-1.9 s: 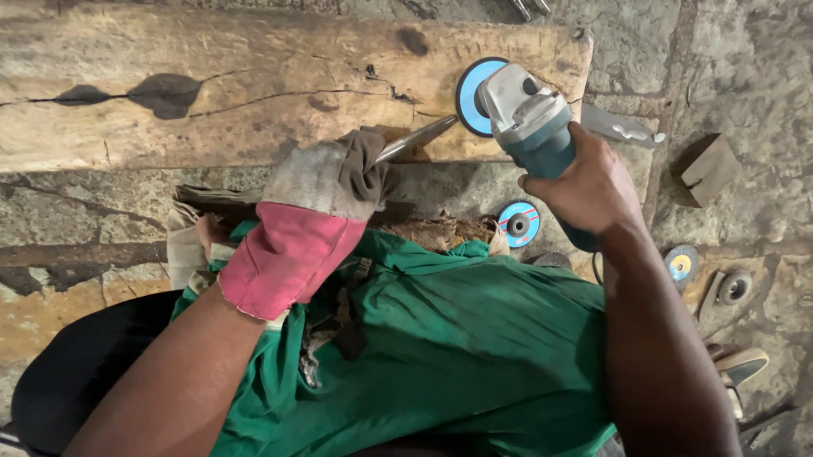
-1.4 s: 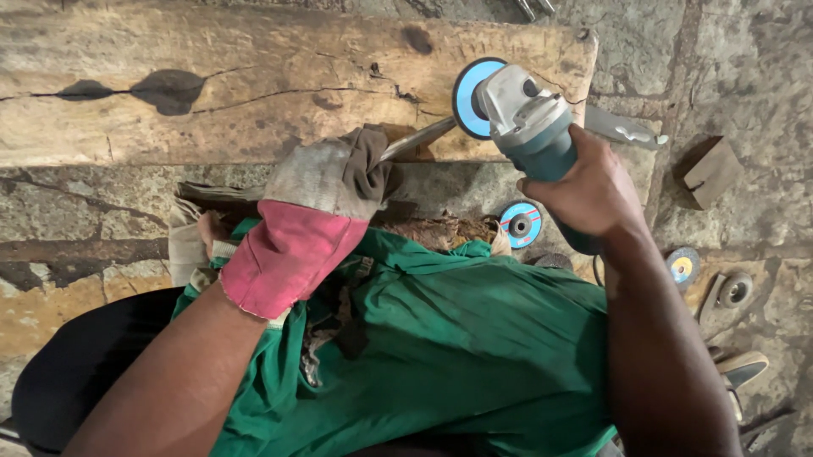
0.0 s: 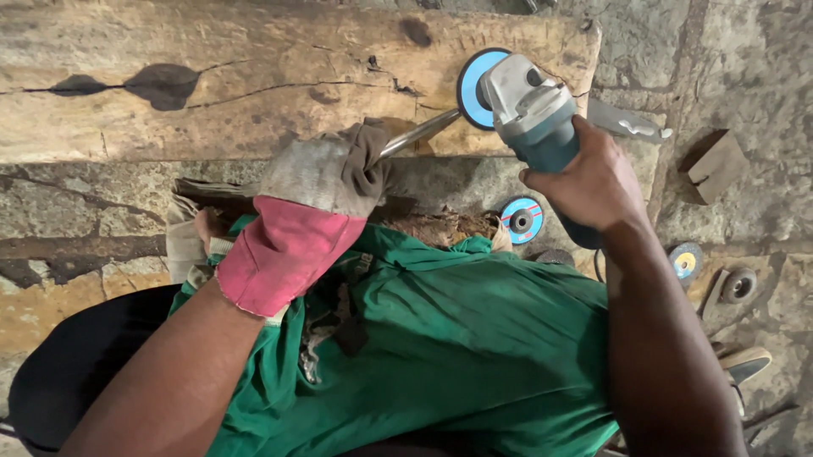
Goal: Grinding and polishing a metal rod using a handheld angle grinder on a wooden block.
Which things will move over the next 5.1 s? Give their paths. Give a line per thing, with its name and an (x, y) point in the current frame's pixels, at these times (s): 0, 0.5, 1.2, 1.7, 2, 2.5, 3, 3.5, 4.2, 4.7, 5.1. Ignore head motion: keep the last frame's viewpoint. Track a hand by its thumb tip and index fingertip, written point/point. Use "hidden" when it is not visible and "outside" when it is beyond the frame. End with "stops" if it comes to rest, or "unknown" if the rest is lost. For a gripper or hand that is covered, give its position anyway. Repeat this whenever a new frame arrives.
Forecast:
angle grinder with blue disc: (539, 122) (539, 123) (493, 153) (534, 123) (542, 122) (495, 144) (499, 144) (535, 120) (538, 117) (503, 137) (539, 119)
shiny metal rod: (414, 135) (413, 137) (395, 149) (407, 133) (409, 131) (393, 137) (395, 139) (408, 130) (412, 128) (400, 133) (406, 131)
left hand: (365, 153)/(349, 169) (366, 165)/(351, 170) (354, 167)/(351, 159) (365, 161)/(354, 163) (364, 147)/(349, 159) (353, 148)/(343, 147) (356, 157)/(352, 148) (361, 139)/(349, 147) (364, 145)/(360, 150) (353, 144)/(350, 133) (363, 142)/(350, 140)
right hand: (529, 177)/(571, 125) (528, 181)/(553, 138) (496, 209)/(512, 147) (522, 181)/(547, 134) (530, 178)/(559, 133) (498, 200)/(518, 143) (498, 197)/(518, 142) (522, 177)/(548, 128) (528, 174)/(554, 130) (505, 194)/(523, 134) (527, 178)/(554, 129)

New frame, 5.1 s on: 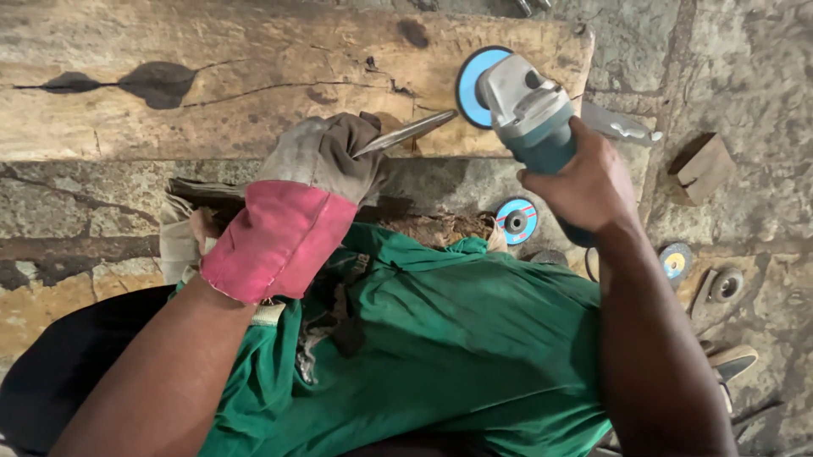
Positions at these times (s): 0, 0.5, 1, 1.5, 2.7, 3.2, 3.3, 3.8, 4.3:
angle grinder with blue disc: (533, 123) (536, 121) (517, 133) (510, 135) (491, 145) (496, 141) (490, 144) (536, 116) (532, 123)
shiny metal rod: (403, 133) (405, 132) (405, 134) (401, 137) (389, 143) (388, 142) (388, 143) (404, 131) (405, 134)
left hand: (361, 145)/(347, 142) (353, 149)/(341, 155) (362, 151)/(348, 155) (357, 150)/(360, 143) (351, 160)/(344, 157) (352, 165)/(354, 156) (352, 159)/(354, 142) (363, 158)/(361, 149) (361, 153)/(358, 147)
right hand: (522, 181)/(548, 134) (526, 177)/(550, 132) (511, 190)/(529, 140) (505, 191)/(526, 142) (492, 202)/(512, 147) (493, 200)/(513, 145) (490, 202)/(512, 147) (525, 174)/(551, 130) (522, 182)/(546, 136)

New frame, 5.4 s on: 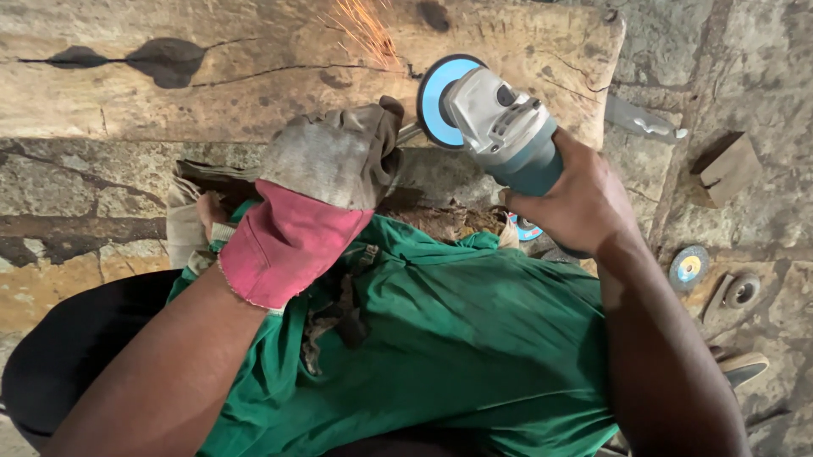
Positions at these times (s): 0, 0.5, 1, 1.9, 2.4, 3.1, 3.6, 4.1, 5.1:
angle grinder with blue disc: (513, 137) (570, 111) (547, 118) (572, 117) (543, 123) (519, 132) (547, 118) (565, 112) (528, 129)
shiny metal rod: (409, 131) (428, 122) (422, 118) (430, 121) (423, 124) (410, 126) (421, 121) (419, 122) (418, 130)
left hand: (358, 142)/(356, 139) (381, 139)/(378, 129) (373, 135)/(374, 132) (377, 141)/(370, 135) (375, 150)/(375, 138) (361, 152)/(360, 125) (376, 156)/(362, 145) (376, 144)/(367, 134) (378, 154)/(358, 150)
right hand: (512, 198)/(534, 143) (550, 170)/(580, 126) (535, 179)/(563, 133) (553, 176)/(584, 127) (535, 183)/(560, 139) (514, 192)/(537, 142) (531, 179)/(559, 137) (544, 173)/(576, 128) (520, 190)/(542, 143)

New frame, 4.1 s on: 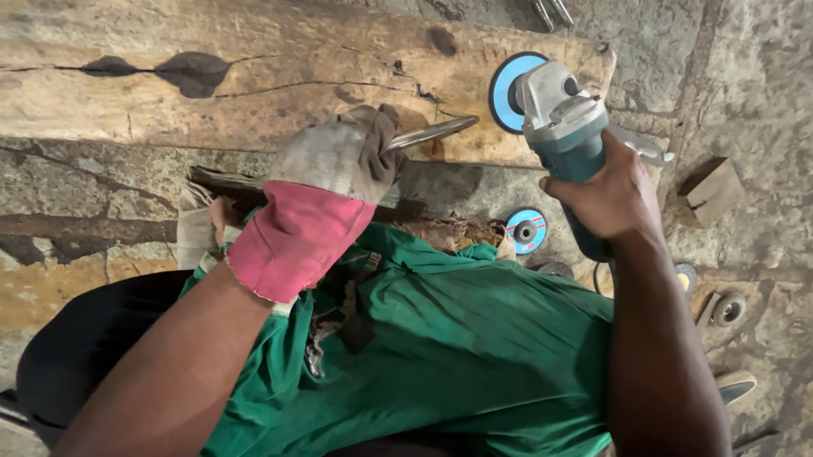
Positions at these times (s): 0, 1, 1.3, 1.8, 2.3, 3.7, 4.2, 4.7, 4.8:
angle grinder with blue disc: (567, 129) (532, 144) (514, 150) (514, 152) (552, 133) (518, 155) (514, 157) (560, 142) (559, 142)
shiny metal rod: (429, 133) (428, 140) (418, 144) (418, 145) (435, 139) (424, 149) (420, 150) (439, 147) (438, 146)
left hand: (388, 153)/(380, 143) (389, 162)/(371, 158) (377, 163)/(366, 156) (377, 163)/(367, 139) (388, 159)/(382, 153) (383, 168)/(370, 160) (379, 169)/(369, 153) (393, 171)/(369, 163) (387, 170)/(365, 160)
right hand: (545, 186)/(577, 145) (523, 201)/(544, 157) (513, 208)/(531, 161) (512, 208)/(535, 163) (541, 185)/(584, 136) (512, 210)/(535, 159) (512, 212)/(536, 162) (542, 195)/(569, 150) (544, 195)/(570, 150)

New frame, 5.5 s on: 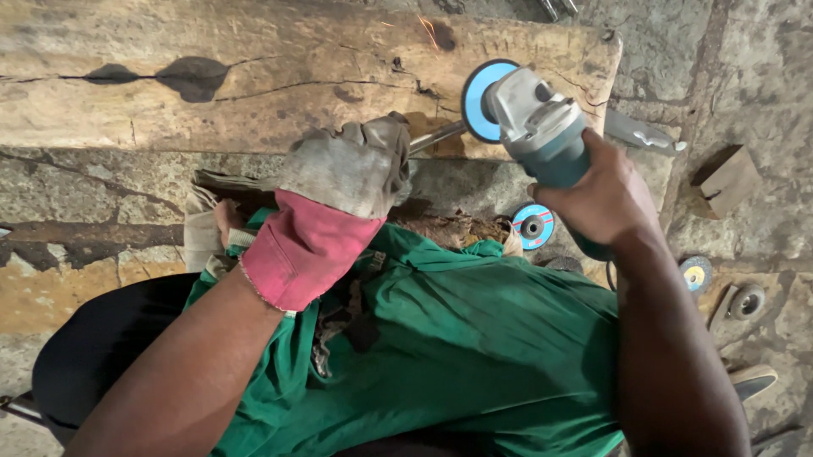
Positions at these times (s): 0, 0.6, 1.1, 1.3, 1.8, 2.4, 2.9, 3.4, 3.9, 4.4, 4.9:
angle grinder with blue disc: (545, 135) (545, 133) (564, 125) (564, 125) (548, 131) (541, 134) (562, 129) (553, 133) (517, 146) (569, 126) (564, 127)
left hand: (399, 179)/(361, 156) (388, 170)/(369, 143) (384, 174)/(363, 157) (385, 169)/(363, 162) (402, 176)/(380, 162) (390, 170)/(370, 152) (391, 164)/(361, 160) (390, 173)/(359, 161) (381, 164)/(370, 139) (394, 170)/(368, 156) (391, 166)/(363, 145)
right hand: (536, 193)/(559, 145) (534, 192)/(558, 148) (549, 183)/(579, 139) (547, 186)/(575, 138) (537, 188)/(562, 146) (533, 194)/(558, 150) (547, 187)/(575, 142) (541, 189)/(564, 146) (515, 203)/(535, 151) (552, 182)/(586, 138) (549, 186)/(577, 139)

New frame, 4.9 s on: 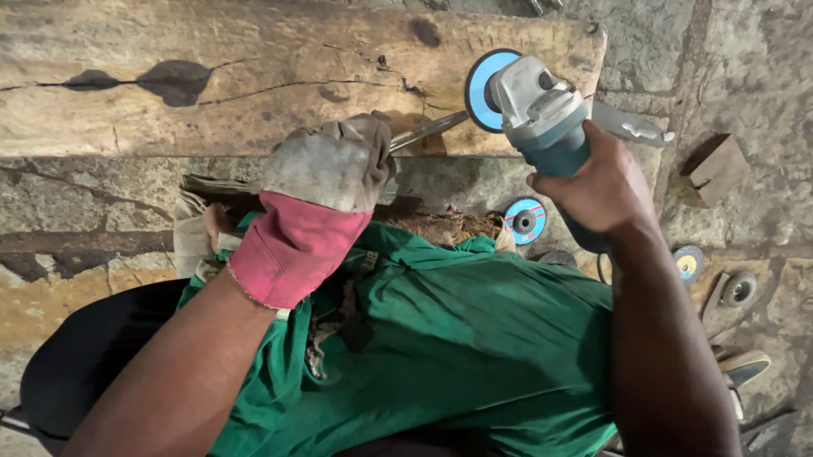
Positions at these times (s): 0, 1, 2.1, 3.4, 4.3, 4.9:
angle grinder with blue disc: (546, 123) (500, 141) (543, 126) (552, 122) (489, 149) (567, 123)
shiny metal rod: (424, 131) (405, 145) (422, 136) (425, 138) (398, 150) (424, 136)
left hand: (377, 166)/(349, 146) (359, 169)/(347, 155) (356, 159)/(351, 148) (371, 177)/(344, 154) (358, 158)/(359, 143) (370, 169)/(350, 156)
right hand: (534, 182)/(560, 135) (503, 201)/(521, 152) (532, 184)/(556, 140) (538, 180)/(566, 135) (494, 203)/(512, 149) (549, 181)/(595, 129)

